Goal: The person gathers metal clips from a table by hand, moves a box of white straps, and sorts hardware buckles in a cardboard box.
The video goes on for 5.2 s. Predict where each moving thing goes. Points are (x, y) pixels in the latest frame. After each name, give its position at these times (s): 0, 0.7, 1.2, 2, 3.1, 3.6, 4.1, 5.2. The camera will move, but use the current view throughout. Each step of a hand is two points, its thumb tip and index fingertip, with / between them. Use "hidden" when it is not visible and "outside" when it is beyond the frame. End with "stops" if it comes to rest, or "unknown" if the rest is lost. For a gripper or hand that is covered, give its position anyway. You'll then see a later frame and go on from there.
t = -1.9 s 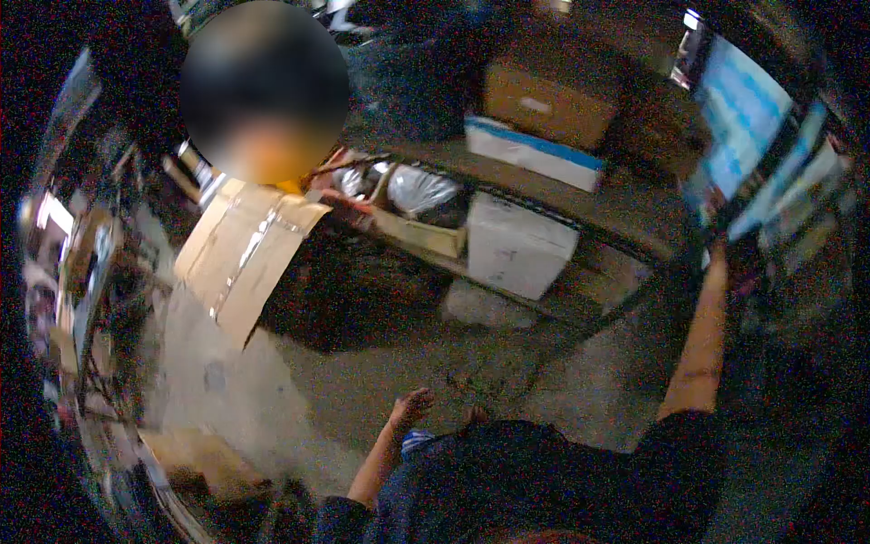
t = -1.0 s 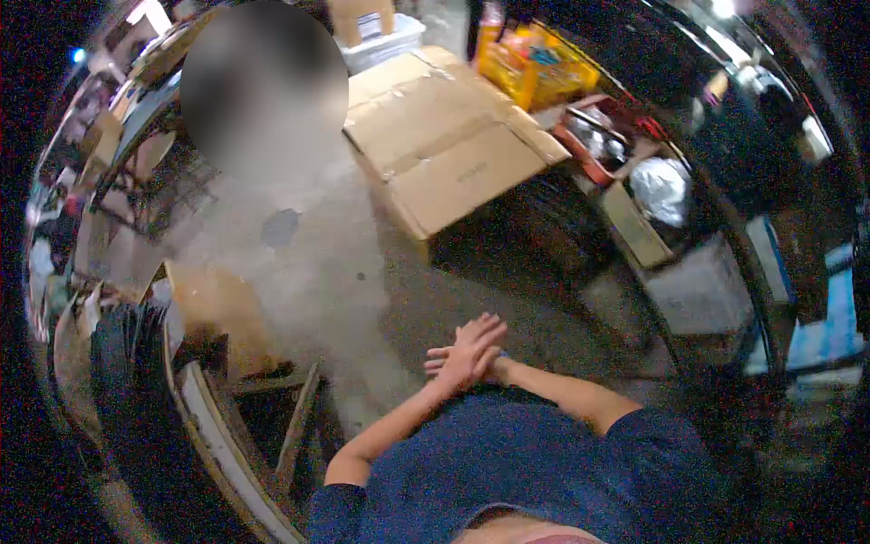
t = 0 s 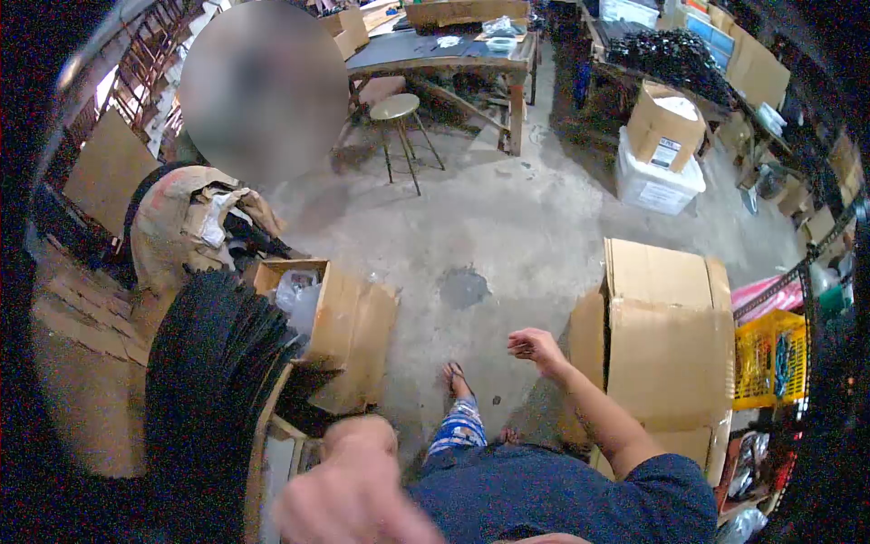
black-framed eyeglasses: hidden (427, 48) (427, 48) (427, 48) (427, 48) (427, 54) (407, 54) hidden
left hand: (385, 526)/(411, 498) (295, 59)/(317, 90) outside/(396, 9) outside (427, 21)/(426, 23) (418, 49)/(415, 49) (402, 49)/(402, 47) (448, 34)/(450, 34)
right hand: (521, 334)/(513, 337) (536, 310)/(541, 313) (536, 204)/(539, 209) (504, 130)/(508, 135) (479, 52)/(477, 47) (478, 48)/(476, 44) (454, 42)/(459, 36) (453, 41)/(459, 36)

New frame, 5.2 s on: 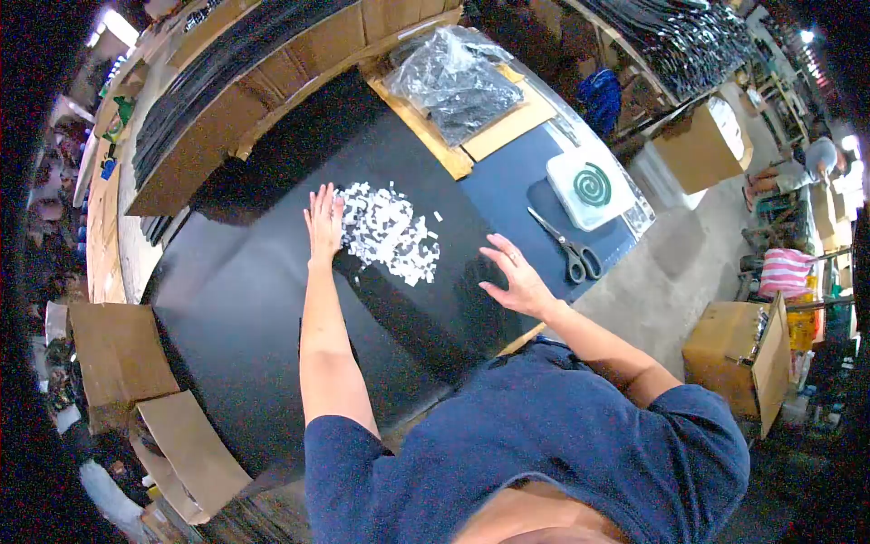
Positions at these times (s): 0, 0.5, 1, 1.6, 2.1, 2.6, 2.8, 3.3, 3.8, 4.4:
bunch of small white clips: (385, 233) (391, 232) (394, 242) (418, 270) (421, 266) (418, 264) (419, 265) (409, 272) (401, 276) (390, 279)
left hand: (340, 202)/(329, 186) (361, 214)/(350, 192) (359, 216)/(348, 195) (392, 260)/(373, 237) (394, 266)/(365, 248) (401, 262)/(371, 250) (400, 256)/(381, 241) (395, 254)/(387, 240) (382, 254)/(382, 241) (370, 253)/(378, 238)
right hand: (487, 284)/(487, 249) (402, 217)/(407, 182) (360, 209)/(350, 188) (389, 259)/(369, 234) (417, 254)/(402, 227) (420, 251)/(415, 225) (409, 256)/(401, 233) (402, 257)/(392, 240) (392, 253)/(384, 241) (379, 253)/(372, 244)

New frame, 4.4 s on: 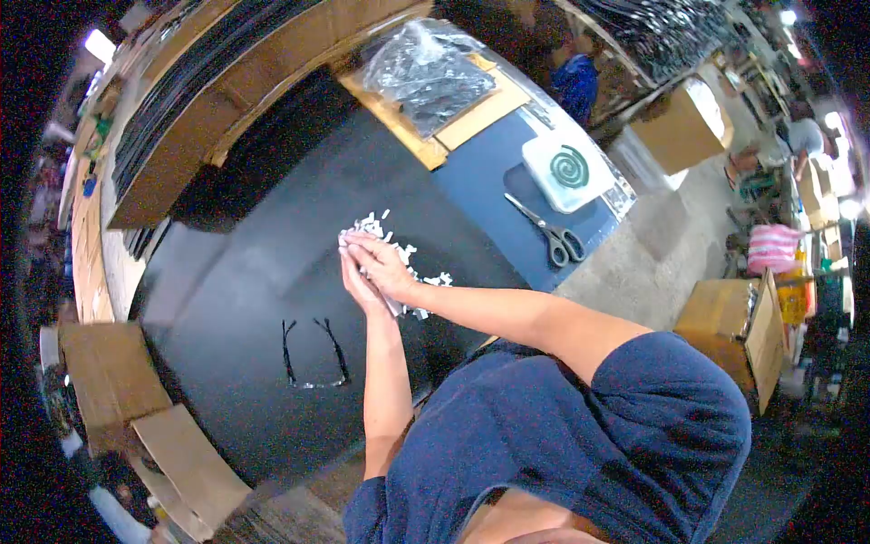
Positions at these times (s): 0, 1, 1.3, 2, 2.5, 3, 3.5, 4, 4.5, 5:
bunch of small white clips: (370, 276) (431, 431) (496, 510) outside (665, 535) (660, 523) (637, 512) hidden hidden hidden
left hand: (348, 250)/(356, 234) (396, 454)/(385, 437) (478, 534)/(460, 529) outside (672, 540)/(665, 543) (663, 524)/(656, 525) (641, 516)/(635, 512) (633, 525)/(630, 518) (648, 531)/(637, 528) (656, 532)/(642, 532)
right hand: (356, 249)/(348, 241) (404, 446)/(386, 445) (485, 537)/(471, 539) outside (669, 543)/(668, 543) (666, 531)/(664, 529) (637, 524)/(634, 521) (616, 527)/(610, 527) (617, 535)/(616, 534) (626, 538)/(627, 537)

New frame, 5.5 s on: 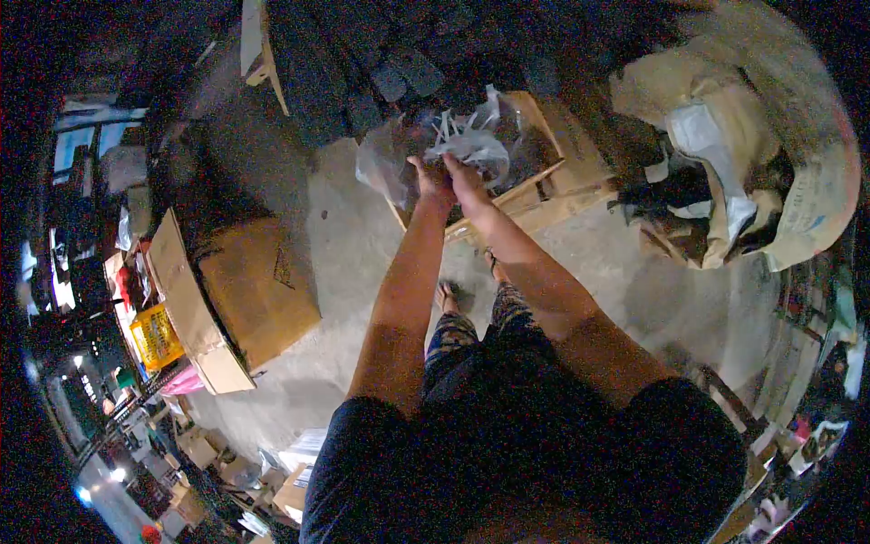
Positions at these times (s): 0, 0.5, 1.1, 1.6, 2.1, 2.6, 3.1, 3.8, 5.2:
left hand: (399, 157)/(440, 145) (470, 150)/(475, 152) (495, 179)/(490, 168) (589, 469)/(589, 478) (511, 540)/(534, 541) outside outside outside outside
right hand: (452, 152)/(446, 150) (525, 182)/(508, 161) (549, 454)/(549, 429) (509, 542)/(523, 536) outside/(482, 540) outside outside outside outside

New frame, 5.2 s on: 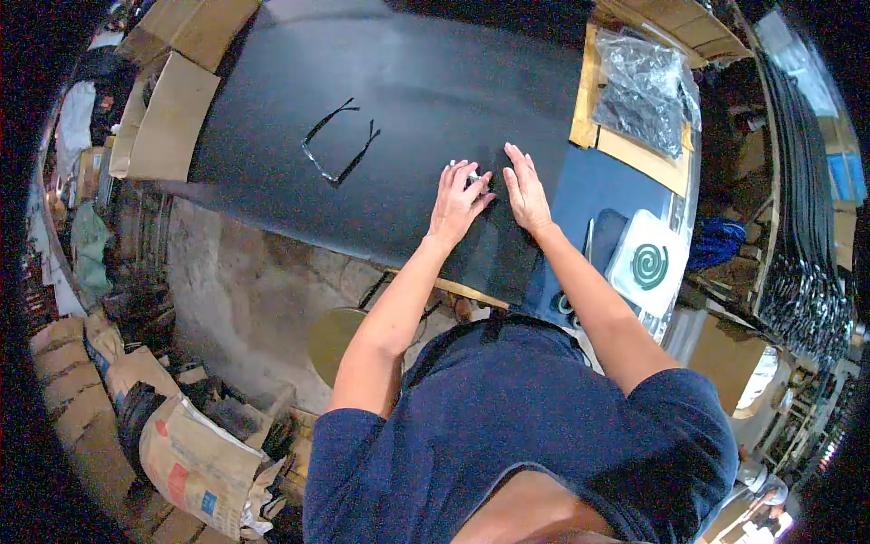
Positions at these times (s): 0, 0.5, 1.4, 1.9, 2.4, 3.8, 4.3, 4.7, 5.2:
smaller bunch of small white clips: (473, 184) (479, 179) (442, 184) (395, 188) (407, 194) (435, 197) (436, 196) (441, 201) (417, 202)
left hand: (491, 198)/(489, 173) (488, 183)/(480, 172) (418, 136)/(424, 157) (378, 159)/(382, 177) (390, 168)/(392, 181) (418, 175)/(431, 170) (418, 176)/(431, 171) (425, 180)/(438, 176) (401, 181)/(413, 173)
right hand: (507, 170)/(511, 146) (504, 173)/(508, 151) (491, 176)/(498, 150) (429, 219)/(413, 192) (481, 235)/(445, 218) (444, 200)/(421, 183) (454, 198)/(431, 180) (446, 204)/(420, 182) (464, 224)/(469, 184)

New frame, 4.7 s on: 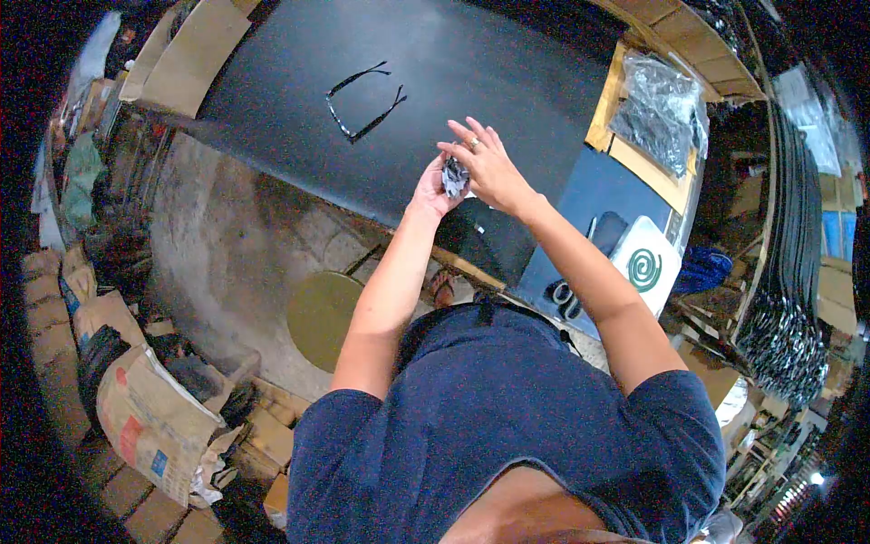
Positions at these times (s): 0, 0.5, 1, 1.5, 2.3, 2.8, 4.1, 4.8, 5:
smaller bunch of small white clips: (454, 175) (430, 172) (426, 178) (441, 185) (451, 186) (446, 184) (457, 200) (427, 215) (412, 236)
left hand: (447, 148)/(461, 146) (423, 145)/(438, 139) (419, 150)/(433, 144) (432, 160)/(447, 153) (443, 160)/(460, 153) (439, 157)/(454, 151) (449, 173)/(466, 168) (421, 186)/(435, 179) (406, 203)/(422, 196)
right hand: (466, 172)/(446, 145) (477, 197)/(489, 160) (501, 240)/(476, 217) (502, 236)/(487, 223) (492, 182)/(486, 160) (497, 253)/(481, 233) (493, 194)/(485, 180) (492, 239)/(498, 232) (488, 242)/(494, 238)

